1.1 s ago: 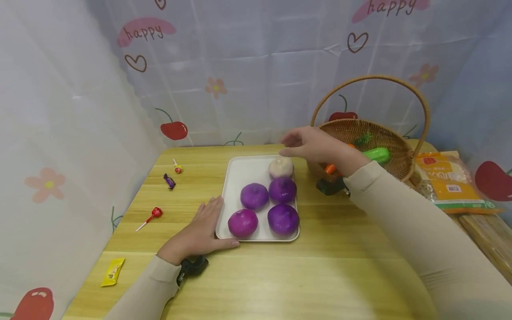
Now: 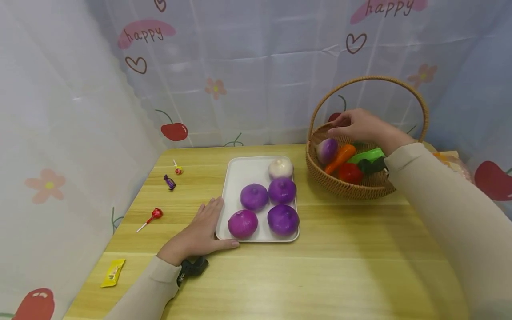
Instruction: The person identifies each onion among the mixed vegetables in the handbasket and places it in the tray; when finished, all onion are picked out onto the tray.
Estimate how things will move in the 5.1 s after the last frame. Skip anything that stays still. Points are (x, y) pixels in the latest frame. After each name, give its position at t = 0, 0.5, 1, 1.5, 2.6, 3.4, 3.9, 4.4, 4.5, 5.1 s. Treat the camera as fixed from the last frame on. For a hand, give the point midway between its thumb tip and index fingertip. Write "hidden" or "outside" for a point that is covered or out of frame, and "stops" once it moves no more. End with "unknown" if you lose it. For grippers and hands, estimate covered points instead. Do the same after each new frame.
white and purple onion: (326, 150) (326, 150) (326, 150) (326, 150) (326, 150) (326, 150) (326, 149) (327, 147) (327, 146) (333, 137)
right hand: (332, 130) (334, 128) (331, 126) (330, 128) (328, 133) (325, 139) (323, 144) (325, 146) (325, 145) (329, 135)

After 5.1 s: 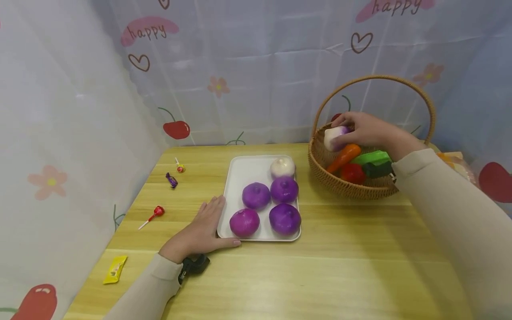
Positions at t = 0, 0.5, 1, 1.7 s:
white and purple onion: (337, 138) (320, 135) (286, 146) (255, 164)
right hand: (333, 136) (320, 133) (286, 143) (253, 162)

